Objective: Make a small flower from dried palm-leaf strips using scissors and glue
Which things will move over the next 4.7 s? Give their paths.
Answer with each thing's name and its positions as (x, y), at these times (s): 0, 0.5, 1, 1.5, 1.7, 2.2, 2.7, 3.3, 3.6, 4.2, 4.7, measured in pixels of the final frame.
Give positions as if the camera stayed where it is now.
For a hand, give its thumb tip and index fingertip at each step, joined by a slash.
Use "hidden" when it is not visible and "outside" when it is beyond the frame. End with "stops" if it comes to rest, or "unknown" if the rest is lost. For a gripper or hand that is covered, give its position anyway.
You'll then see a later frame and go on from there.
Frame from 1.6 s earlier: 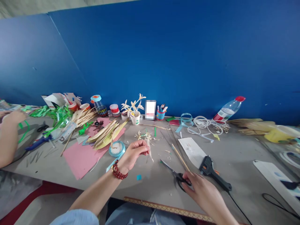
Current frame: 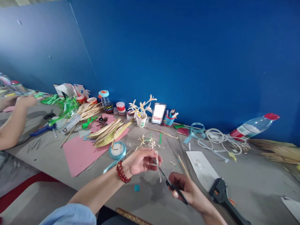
black-handled scissors: (170, 184) (171, 184) (177, 190) (168, 189) (169, 192) (171, 191) (174, 193) (193, 197) (186, 206) (178, 200) (177, 197)
small pale palm-leaf piece: (158, 166) (158, 169) (157, 156) (162, 156) (163, 157) (164, 158) (166, 157) (175, 161) (176, 160) (176, 164) (175, 165)
left hand: (157, 155)/(153, 157) (158, 157)/(154, 159) (156, 150)/(152, 153) (161, 156)/(158, 160) (162, 157)/(159, 161) (164, 159)/(161, 164) (166, 161)/(164, 165) (177, 169)/(175, 176) (175, 172)/(175, 178) (174, 175)/(173, 182) (174, 174)/(173, 182)
right hand: (173, 193)/(175, 191) (173, 195)/(178, 190) (178, 200)/(182, 197) (170, 200)/(163, 195) (171, 204)/(166, 198) (172, 200)/(168, 197) (174, 203)/(171, 199) (185, 204)/(183, 203) (190, 219)/(180, 212) (178, 208)/(173, 207) (176, 205)/(172, 205)

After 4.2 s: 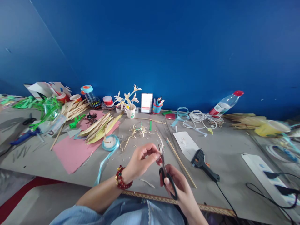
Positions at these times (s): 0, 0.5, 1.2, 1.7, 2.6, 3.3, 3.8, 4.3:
small pale palm-leaf piece: (161, 144) (161, 145) (159, 146) (159, 146) (163, 144) (166, 151) (165, 152) (165, 158)
left hand: (160, 153)/(160, 159) (160, 153)/(160, 159) (159, 153)/(159, 159) (159, 153)/(158, 159) (158, 153)/(159, 159) (154, 150)/(154, 154) (154, 152)/(153, 151) (154, 150)/(153, 152)
right hand: (164, 177)/(163, 178) (163, 175)/(162, 177) (158, 178)/(161, 178) (159, 175)/(163, 179) (161, 175)/(165, 181) (161, 176)/(164, 183) (162, 178)/(164, 183) (167, 187)/(164, 188)

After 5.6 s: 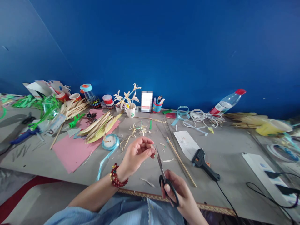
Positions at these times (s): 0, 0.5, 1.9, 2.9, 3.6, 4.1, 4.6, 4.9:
black-handled scissors: (164, 178) (163, 177) (163, 177) (164, 177) (174, 161) (168, 152) (168, 144) (159, 160)
small pale palm-leaf piece: (157, 155) (156, 153) (156, 152) (157, 150) (160, 162) (156, 157) (155, 149) (153, 143)
left hand: (155, 149)/(152, 145) (154, 148)/(153, 145) (156, 149)/(153, 145) (157, 150)/(155, 147) (158, 152)/(157, 152) (154, 151)/(153, 153) (154, 151)/(152, 153) (153, 144)/(152, 145)
right hand: (165, 183)/(165, 189) (164, 183)/(166, 188) (164, 184)/(165, 189) (164, 185)/(169, 189) (162, 166)/(168, 162) (159, 159)/(165, 156) (159, 148)/(163, 148) (155, 164)/(159, 167)

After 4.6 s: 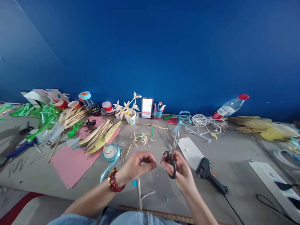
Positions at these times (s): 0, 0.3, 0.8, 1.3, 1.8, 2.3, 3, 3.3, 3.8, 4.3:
black-handled scissors: (172, 157) (162, 174) (164, 173) (165, 173) (165, 173) (177, 168) (176, 163) (179, 165) (166, 176) (165, 176)
small pale palm-leaf piece: (158, 163) (156, 156) (156, 156) (156, 155) (156, 155) (158, 162) (161, 166) (161, 162) (156, 154) (157, 155)
left hand: (157, 165)/(155, 167) (155, 158)/(155, 159) (155, 159)/(155, 157) (156, 159)/(155, 161) (156, 159)/(155, 161) (157, 158)/(156, 162) (161, 165)/(161, 159) (162, 165)/(160, 166) (156, 158)/(155, 162) (156, 161)/(157, 163)
right hand: (163, 162)/(167, 161) (158, 180)/(163, 181) (160, 177)/(168, 177) (160, 177)/(170, 178) (161, 178)/(171, 180) (170, 171)/(173, 172) (165, 172)/(170, 164) (165, 167)/(171, 164) (164, 184)/(166, 184) (164, 187)/(167, 186)

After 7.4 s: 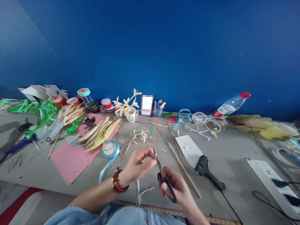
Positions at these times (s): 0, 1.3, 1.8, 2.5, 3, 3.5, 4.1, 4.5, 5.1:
black-handled scissors: (163, 176) (168, 171) (170, 173) (167, 177) stops
small pale palm-leaf piece: (155, 154) (155, 155) (155, 157) (156, 159) (156, 165) (137, 156) (149, 154) (149, 155) (155, 158)
long dried palm-leaf strip: (185, 170) (185, 170) (185, 170) (185, 170) (185, 170) (185, 170) (185, 170) (185, 170) (186, 158)
left hand: (156, 161)/(153, 163) (154, 157)/(152, 160) (155, 159)/(153, 161) (156, 162)/(153, 161) (155, 162)/(152, 165) (136, 153)/(135, 157) (150, 158)/(150, 157) (148, 158)/(148, 162) (153, 160)/(153, 164)
right hand: (162, 184)/(165, 184) (165, 175)/(172, 175) (173, 178)/(177, 177) (161, 169)/(160, 167) (160, 168)/(161, 173) (157, 147)/(157, 150) (153, 157)/(153, 161) (168, 162)/(167, 163) (186, 160)/(187, 163)

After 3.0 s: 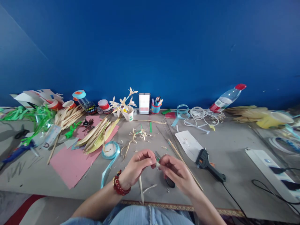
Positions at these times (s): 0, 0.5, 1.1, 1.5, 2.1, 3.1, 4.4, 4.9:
small pale palm-leaf piece: (157, 162) (137, 155) (150, 152) (149, 153) (156, 155) (155, 164) (157, 157) (153, 154)
long dried palm-leaf strip: (184, 163) (184, 163) (184, 163) (184, 163) (185, 153) (161, 168) (180, 154) (181, 155)
left hand: (156, 160)/(153, 163) (136, 152)/(136, 156) (151, 156)/(151, 155) (149, 156)/(149, 160) (153, 158)/(153, 161) (157, 170)/(159, 174) (153, 158)/(153, 162) (149, 155)/(152, 151)
right hand: (161, 165)/(162, 170) (157, 145)/(157, 148) (154, 154)/(153, 159) (169, 158)/(168, 160) (186, 156)/(188, 158) (162, 168)/(165, 188) (182, 155)/(179, 149) (159, 154)/(159, 157)

